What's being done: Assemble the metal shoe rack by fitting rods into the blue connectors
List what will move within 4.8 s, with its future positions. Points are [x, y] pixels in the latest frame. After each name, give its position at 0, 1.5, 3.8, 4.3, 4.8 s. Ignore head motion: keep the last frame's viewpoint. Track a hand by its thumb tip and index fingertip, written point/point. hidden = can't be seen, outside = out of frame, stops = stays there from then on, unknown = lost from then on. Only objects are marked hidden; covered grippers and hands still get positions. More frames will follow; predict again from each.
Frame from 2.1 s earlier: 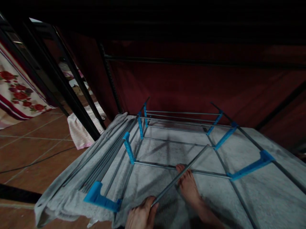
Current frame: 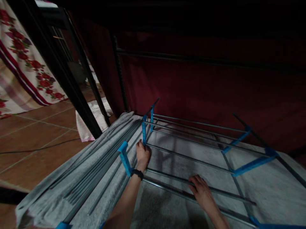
gray metal rod: [191, 183] [191, 176] [188, 151] [183, 151] [183, 151]
right hand: [191, 185]/[188, 184] [196, 182]/[194, 180] [184, 150]/[182, 148] [179, 152]/[179, 150] [178, 152]/[178, 152]

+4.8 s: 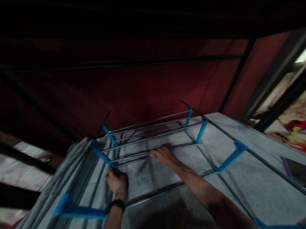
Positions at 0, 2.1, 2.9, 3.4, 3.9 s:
gray metal rod: [156, 152] [159, 144] stops
metal shoe rack frame with blue connectors: [158, 162] [163, 157] stops
left hand: [121, 174]/[109, 168] [136, 174]/[133, 165] unknown
right hand: [151, 156]/[152, 155] [194, 135]/[193, 136] [199, 128]/[197, 130] [196, 130]/[196, 131] [196, 132]/[195, 133]

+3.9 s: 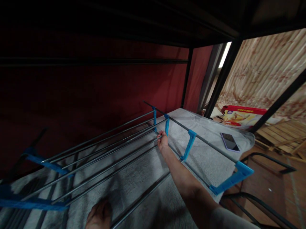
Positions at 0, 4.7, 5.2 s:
gray metal rod: [128, 156] [127, 162] [126, 162]
left hand: [107, 208]/[110, 203] [62, 208]/[53, 202] [66, 209]/[57, 202]
right hand: [163, 131]/[162, 132] [169, 131]/[167, 134] [169, 129]/[167, 133]

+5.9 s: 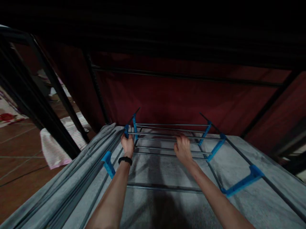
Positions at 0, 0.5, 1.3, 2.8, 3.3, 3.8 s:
metal shoe rack frame with blue connectors: [170, 159] [172, 159] [174, 159] [173, 160] [176, 160] [177, 161]
right hand: [177, 145]/[174, 137] [164, 137]/[163, 137] [165, 137]/[164, 136] [165, 135]/[165, 134] [175, 135]/[174, 134] [183, 136]/[180, 134]

